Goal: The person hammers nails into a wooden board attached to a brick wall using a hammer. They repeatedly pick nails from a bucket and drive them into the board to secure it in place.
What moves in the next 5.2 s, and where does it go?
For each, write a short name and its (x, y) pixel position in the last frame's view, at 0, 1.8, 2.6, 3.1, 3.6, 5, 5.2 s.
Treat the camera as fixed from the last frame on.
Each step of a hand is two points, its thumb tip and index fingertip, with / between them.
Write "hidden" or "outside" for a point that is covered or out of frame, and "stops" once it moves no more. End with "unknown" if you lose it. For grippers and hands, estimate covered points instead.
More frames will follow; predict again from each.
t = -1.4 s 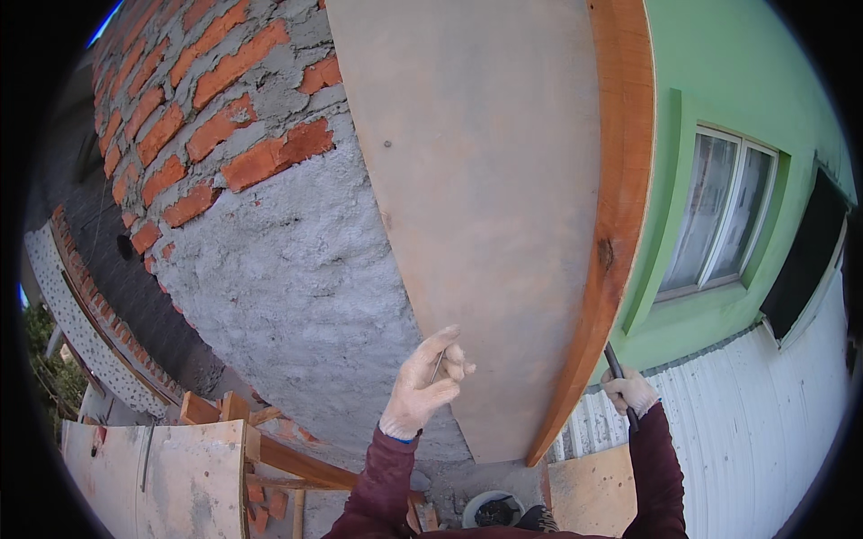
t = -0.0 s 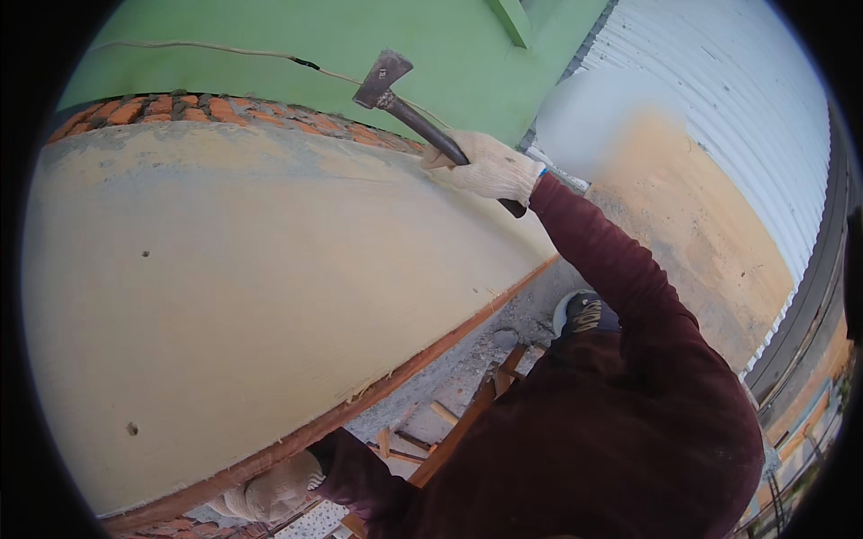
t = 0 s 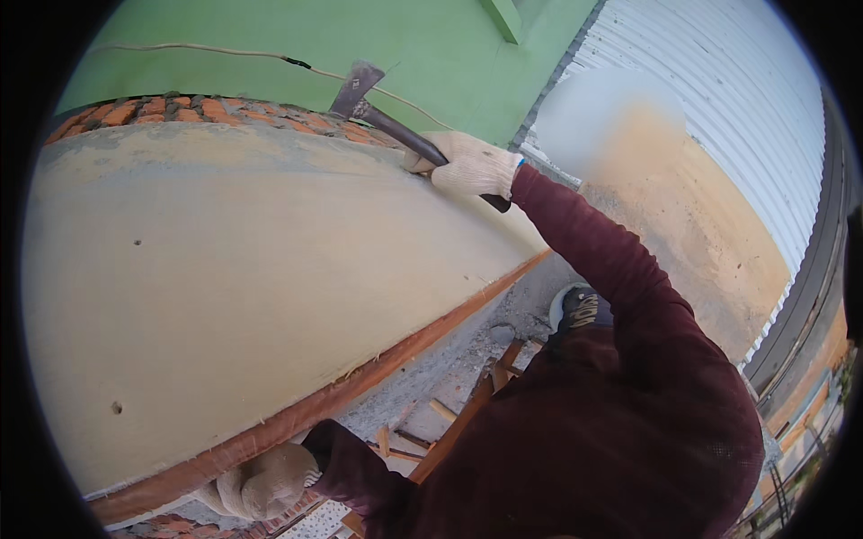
hatchet-style hammer: (399, 131) (474, 69) (291, 144) (329, 125) (373, 106) (321, 117) (349, 89)
metal nail: hidden hidden hidden (173, 67) (228, 134) hidden (250, 117)
right hand: (429, 172)/(416, 164) (467, 142)/(455, 145) (316, 155)/(326, 155) (341, 135)/(338, 164) (394, 141)/(392, 133) (355, 141)/(360, 140) (364, 128)/(364, 115)

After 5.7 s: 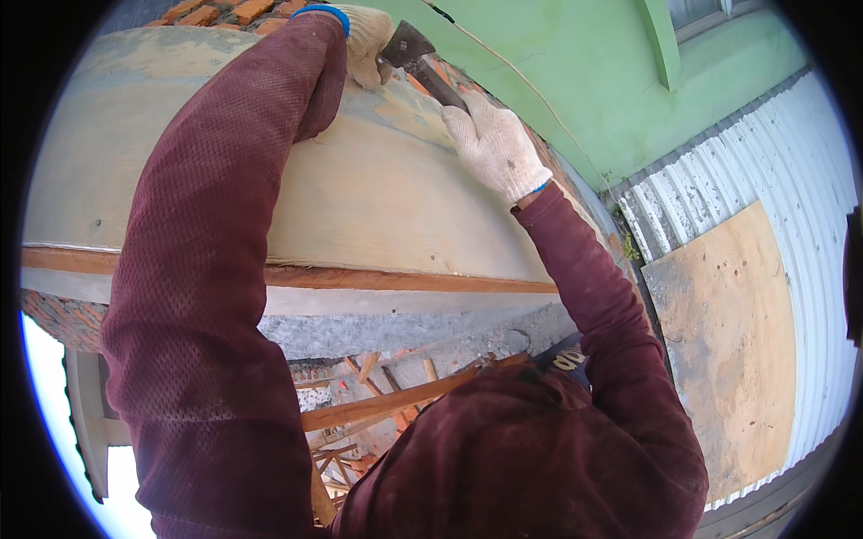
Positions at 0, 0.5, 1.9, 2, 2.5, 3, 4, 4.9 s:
hatchet-style hammer: (436, 84) (451, 78) (459, 82) (469, 78) (417, 115) (476, 105) (553, 98) (533, 85)
metal nail: (379, 62) (381, 69) (373, 83) stops
left hand: (357, 76)/(369, 67) (361, 87)/(365, 80) (352, 96)/(360, 50) (349, 222)/(363, 67) (207, 331)/(148, 179) (216, 287)/(163, 166) (206, 301)/(157, 165) (220, 271)/(171, 153)
right hand: (454, 106)/(463, 99) (460, 103)/(475, 103) (459, 112)/(469, 116) (468, 111)/(479, 113) (440, 130)/(435, 113) (474, 125)/(477, 115) (490, 107)/(492, 115) (487, 105)/(487, 125)

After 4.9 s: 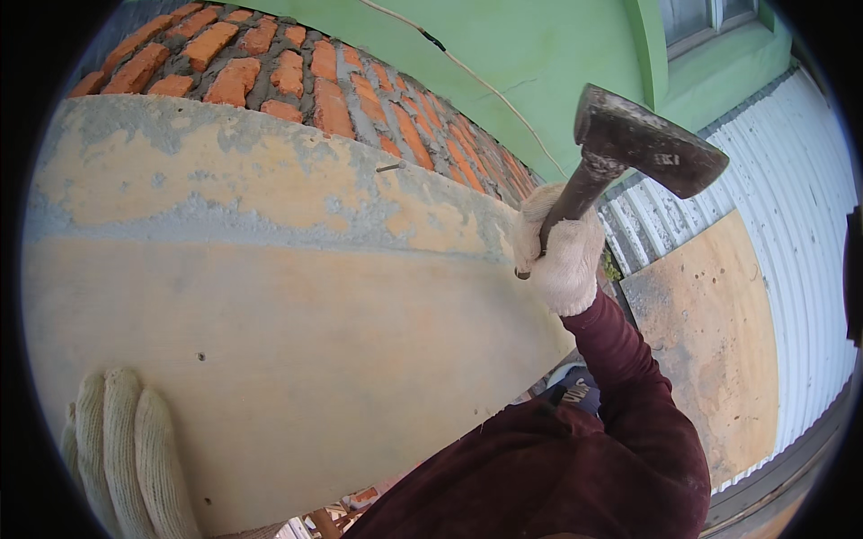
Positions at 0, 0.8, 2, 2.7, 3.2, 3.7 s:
hatchet-style hammer: (583, 189) (470, 200) (612, 235) (478, 185) (543, 195) (437, 183)
left hand: (288, 506)/(148, 384) (282, 504)/(146, 389) (287, 510)/(149, 387) (238, 487)/(142, 383) (278, 510)/(149, 390) (205, 485)/(137, 392)
right hand: (532, 219)/(519, 226) (487, 225)/(488, 213) (514, 229)/(505, 206) (477, 205)/(488, 192) (485, 211)/(491, 202) (448, 211)/(462, 191)

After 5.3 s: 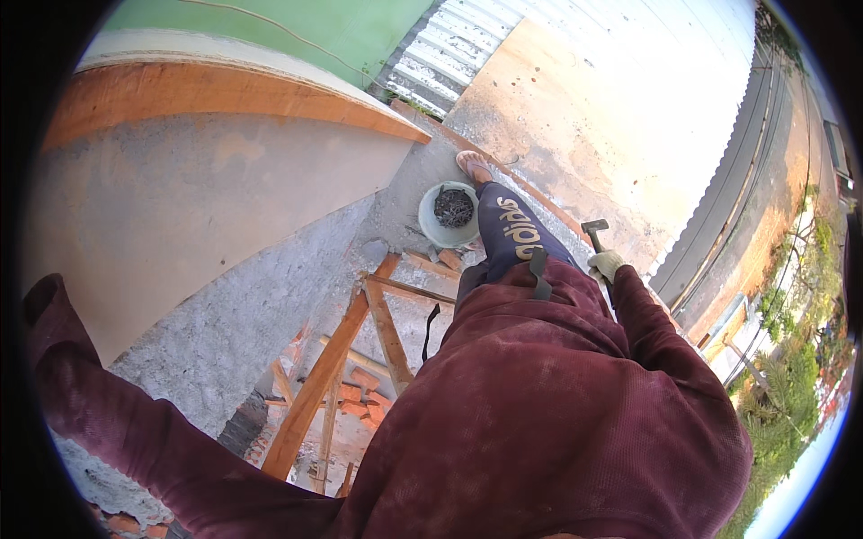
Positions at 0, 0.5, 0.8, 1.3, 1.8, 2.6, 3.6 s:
hatchet-style hammer: (597, 245) (547, 226) (541, 250) (533, 256) (491, 151) (483, 155) (454, 76)
right hand: (594, 264)/(596, 269) (556, 261)/(567, 248) (568, 276)/(570, 271) (551, 274)/(556, 272) (505, 145)/(503, 141) (504, 152)/(503, 149) (448, 94)/(443, 83)

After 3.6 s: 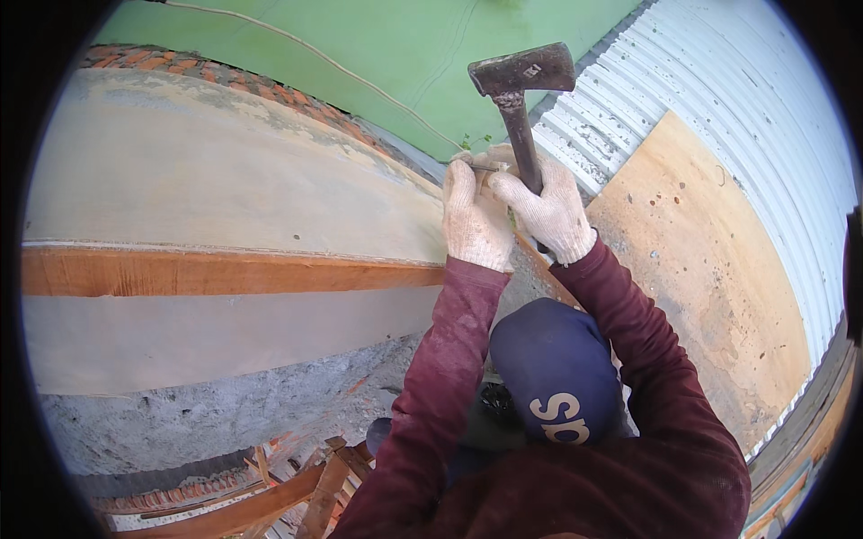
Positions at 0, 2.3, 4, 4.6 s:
hatchet-style hammer: (520, 137) (362, 148) (349, 109) (322, 136)
metal nail: (483, 166) hidden hidden (197, 70)
right hand: (499, 180)/(495, 152) (388, 157)/(390, 164) (352, 136)/(365, 138) (332, 147)/(339, 166)

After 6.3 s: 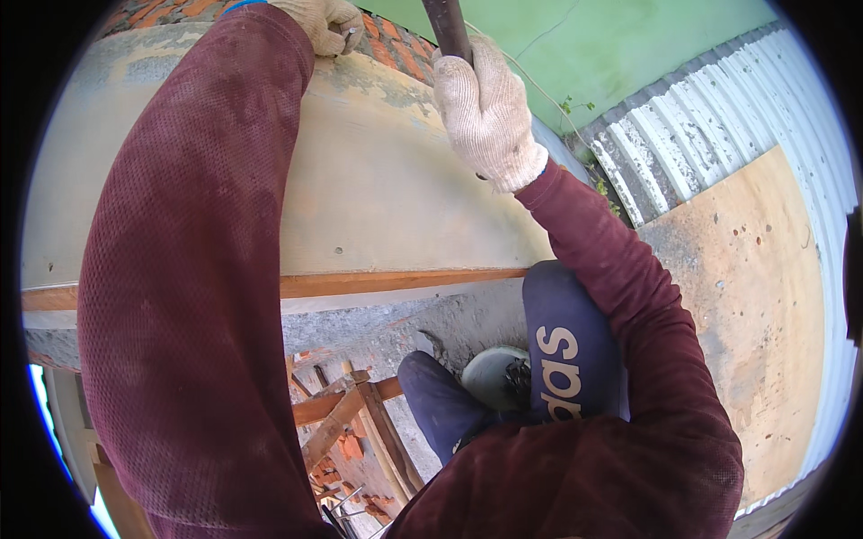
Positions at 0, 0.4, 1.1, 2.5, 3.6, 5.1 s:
hatchet-style hammer: (448, 27) (410, 57) (487, 38) (446, 32) (424, 61) (423, 71)
metal nail: (345, 34) (353, 39) hidden (349, 55) stops
left hand: (339, 49)/(341, 44) (343, 49)/(341, 38) (345, 48)/(351, 36) (340, 48)/(350, 34) (343, 31)/(356, 16) (327, 9)/outside
right hand: (438, 65)/(438, 51) (417, 91)/(434, 81) (460, 76)/(467, 67) (438, 68)/(455, 52) (433, 87)/(445, 65) (433, 94)/(451, 91)

